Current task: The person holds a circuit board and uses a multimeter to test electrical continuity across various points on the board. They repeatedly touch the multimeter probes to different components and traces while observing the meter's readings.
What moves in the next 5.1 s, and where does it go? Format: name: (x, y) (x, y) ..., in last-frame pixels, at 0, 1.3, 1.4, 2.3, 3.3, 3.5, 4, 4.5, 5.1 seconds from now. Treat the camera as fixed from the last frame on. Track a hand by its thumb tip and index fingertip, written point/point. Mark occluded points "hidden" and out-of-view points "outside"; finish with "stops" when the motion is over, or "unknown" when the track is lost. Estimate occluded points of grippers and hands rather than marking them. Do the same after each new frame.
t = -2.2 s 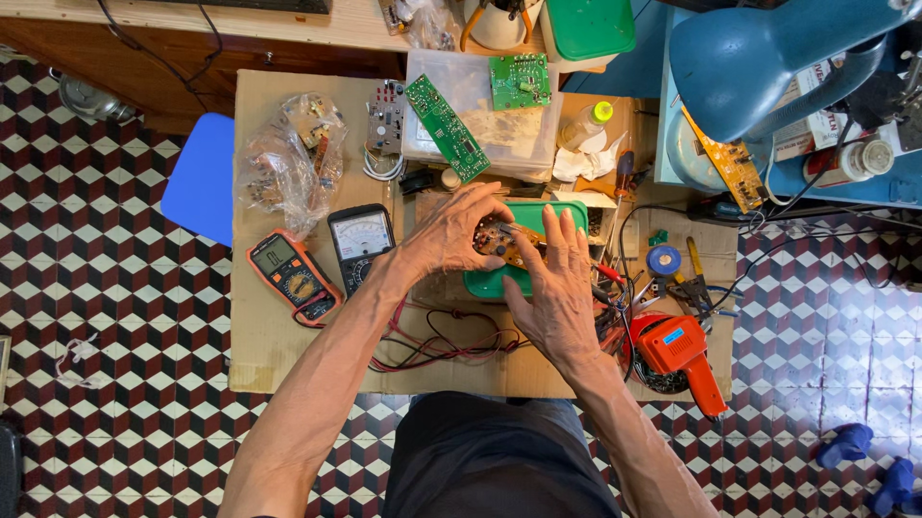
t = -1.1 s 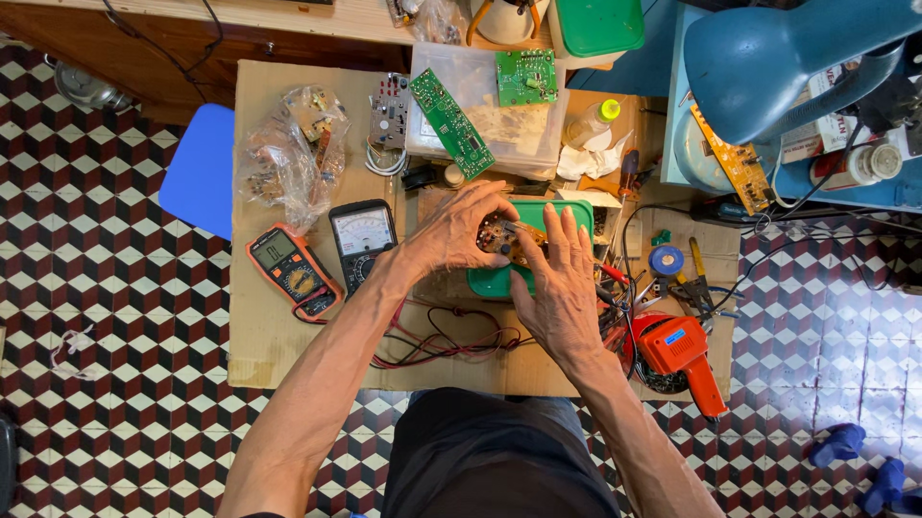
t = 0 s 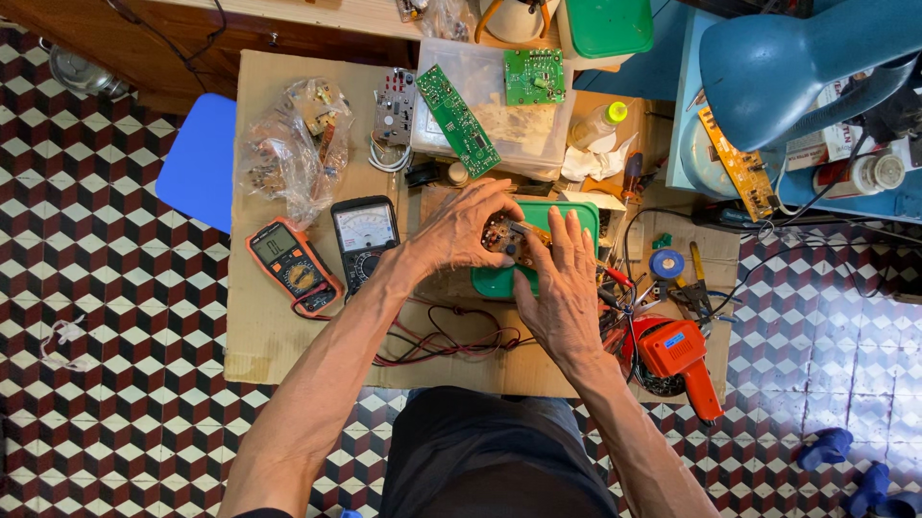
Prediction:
long orange and green circuit board: (527, 242) (531, 243) (532, 242) (531, 242) (545, 248) (544, 248) (544, 250) (530, 236) (519, 233)
left hand: (505, 266)/(514, 216) (506, 263)/(516, 216) (505, 264)/(515, 215) (506, 262)/(516, 215) (508, 260)/(517, 210) (505, 261)/(513, 213) (521, 229)/(510, 144) (404, 301)/(378, 264) (510, 368)/(477, 341)
right hand: (518, 277)/(530, 228) (526, 279)/(526, 243) (526, 278)/(527, 243) (525, 282)/(526, 240) (612, 302)/(632, 266) (614, 298)/(632, 266) (628, 293)/(616, 268) (612, 277)/(594, 290) (607, 264)/(589, 271)

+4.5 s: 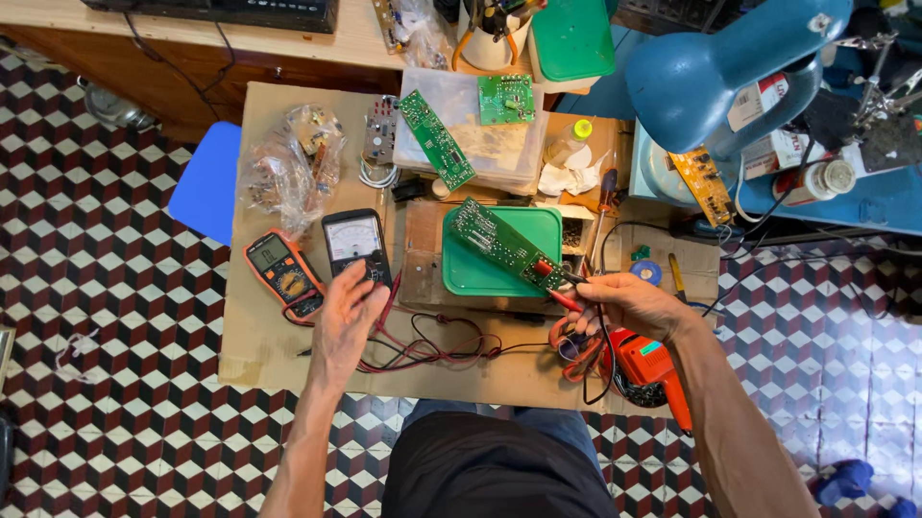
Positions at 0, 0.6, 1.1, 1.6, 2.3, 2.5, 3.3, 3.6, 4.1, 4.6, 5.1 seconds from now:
black cord with alligator clips: (596, 307) (600, 297) (611, 283) (609, 283) (597, 300) (603, 292) (651, 312) (645, 316) (656, 307) (643, 303) (610, 299)
left hand: (381, 294)/(363, 264) (482, 368)/(456, 345) (566, 359)/(546, 335) (592, 347)/(575, 327) (604, 322)/(595, 312) (604, 300)/(604, 295) (632, 287)/(627, 295) (623, 288)/(620, 296) (623, 289)/(618, 293) (630, 295)/(618, 289) (533, 327)/(536, 319)
right hand: (584, 285)/(569, 299) (578, 273)/(566, 281) (587, 254)/(580, 266) (589, 251)/(581, 262) (613, 258)/(590, 270) (624, 287)/(592, 305) (664, 312)/(667, 327) (659, 338)/(650, 335) (704, 342)/(700, 348) (678, 365)/(686, 339) (679, 359)/(676, 301)

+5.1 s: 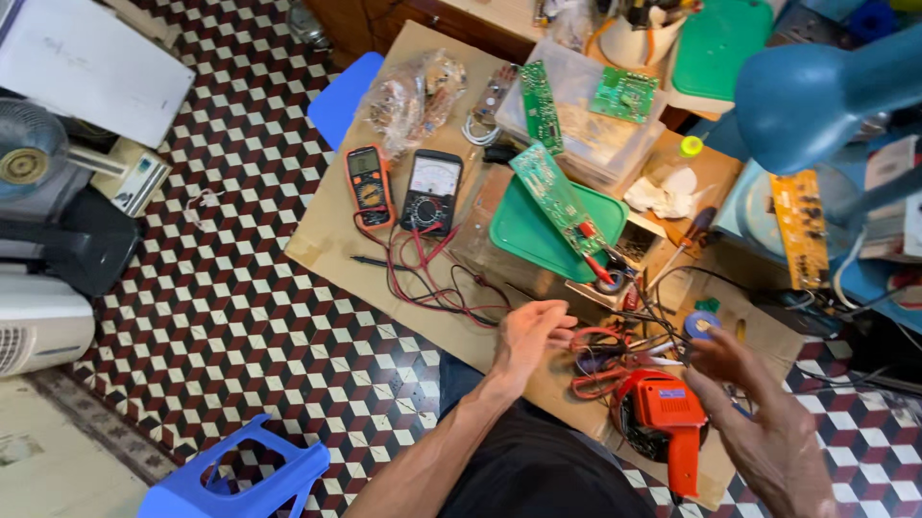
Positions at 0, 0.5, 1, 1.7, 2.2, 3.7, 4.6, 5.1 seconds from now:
orange digital multimeter: (370, 187) (370, 187) (381, 186) (382, 196) (391, 199) (381, 194) stops
black multimeter probe with lead: (373, 262) (373, 262) (373, 262) (373, 262) (373, 262) (373, 262) (380, 312) (374, 293)
left hand: (554, 310)/(562, 307) (363, 206)/(360, 204) (392, 206)/(389, 197) (388, 214)/(382, 208) (402, 210)/(392, 220) (385, 211)/(385, 205) (379, 329)/(375, 318) (412, 279)/(405, 289)
right hand: (688, 386)/(712, 330) (457, 355)/(463, 328) (409, 303)/(425, 295) (397, 292)/(410, 283) (381, 293)/(391, 281) (424, 330)/(436, 320) (457, 324)/(462, 321) (435, 341)/(441, 323)

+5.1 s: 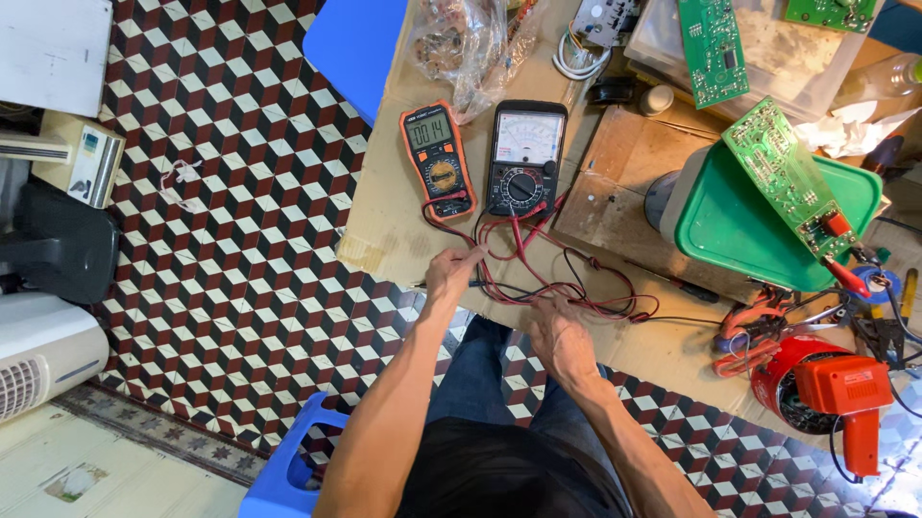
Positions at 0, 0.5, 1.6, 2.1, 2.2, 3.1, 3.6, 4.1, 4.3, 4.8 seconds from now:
red multimeter probe with lead: (545, 292) (483, 281) (883, 373) outside outside (751, 445) (846, 447) (758, 355) (744, 339) (729, 314)
black multimeter probe with lead: hidden (498, 285) (877, 402) outside outside (830, 452) (921, 454) outside outside outside
left hand: (481, 248)/(470, 257) (452, 250)/(463, 254) (436, 221)/(438, 233) (437, 218)/(431, 231) (446, 223)/(423, 211) (767, 412)/(835, 380) (867, 418)/(919, 381) (770, 355)/(787, 321) (768, 341)/(760, 298) (757, 321)/(736, 292)
right hand: (534, 324)/(535, 301) (506, 278)/(479, 309) outside outside outside (811, 468)/(815, 410) (879, 442)/(890, 409) outside outside outside

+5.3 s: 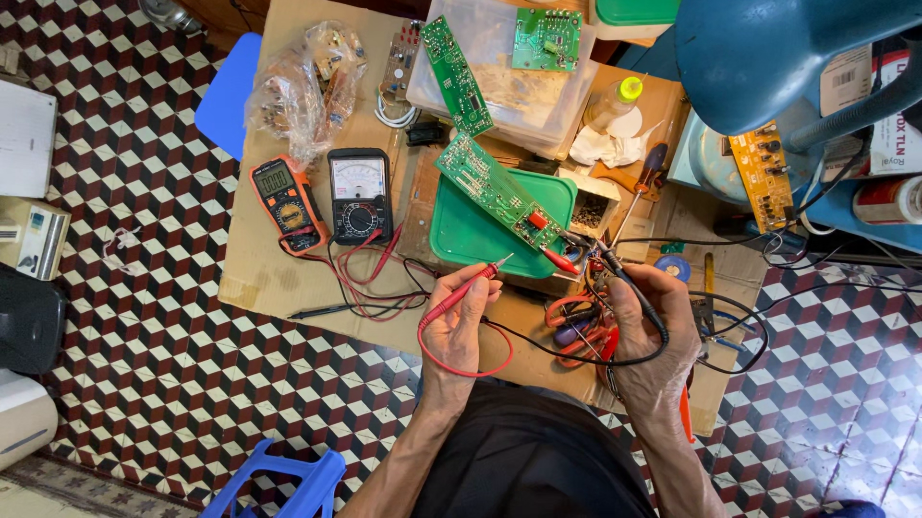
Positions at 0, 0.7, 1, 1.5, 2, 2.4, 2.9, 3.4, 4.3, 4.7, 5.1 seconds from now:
red multimeter probe with lead: (467, 286) (475, 270) (474, 270) (475, 269) (474, 269) (475, 269) (468, 268) stops
black multimeter probe with lead: (625, 279) (608, 285) (603, 279) (603, 277) (619, 266) (627, 262) (624, 266) (621, 269) (631, 272) (625, 270) (623, 270)
left hand: (480, 287)/(483, 271) (488, 269)/(495, 259) (488, 267)/(494, 258) (489, 264)/(495, 260) (488, 265)/(495, 259) stops
right hand: (619, 285)/(629, 272) (601, 287)/(605, 274) (598, 286)/(603, 270) (600, 284)/(603, 268) (609, 280)/(619, 261) (629, 274)/(634, 258) (629, 273)/(631, 260) (622, 281)/(630, 269) (632, 288)/(640, 273) stops

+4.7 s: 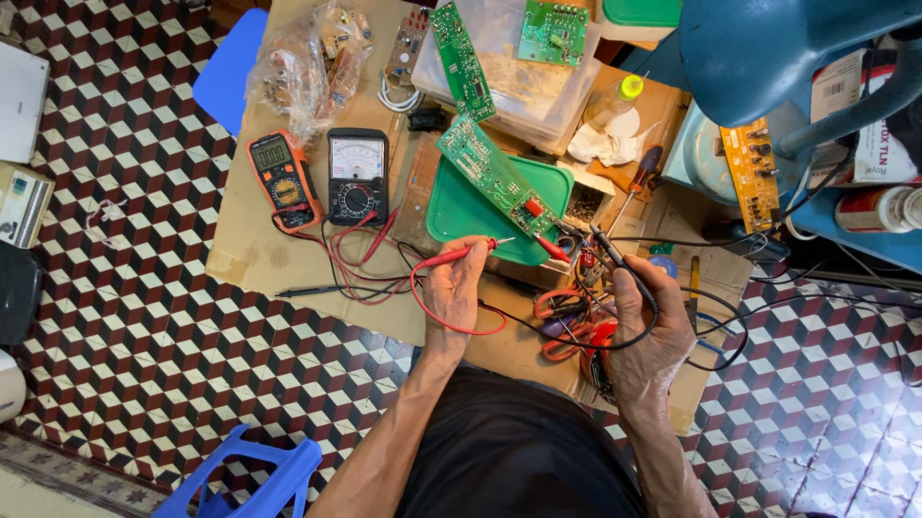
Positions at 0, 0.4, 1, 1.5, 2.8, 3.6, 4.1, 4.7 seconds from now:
black multimeter probe with lead: (618, 260) (616, 260) (607, 260) (604, 260) (636, 250) (615, 248) (613, 241) (619, 248)
right hand: (622, 276)/(629, 261) (619, 278)/(627, 264) (609, 275)/(617, 261) (608, 276)/(614, 262) (641, 260)/(644, 247) (615, 251)/(621, 241) (615, 244)/(621, 237) (627, 254)/(629, 247)

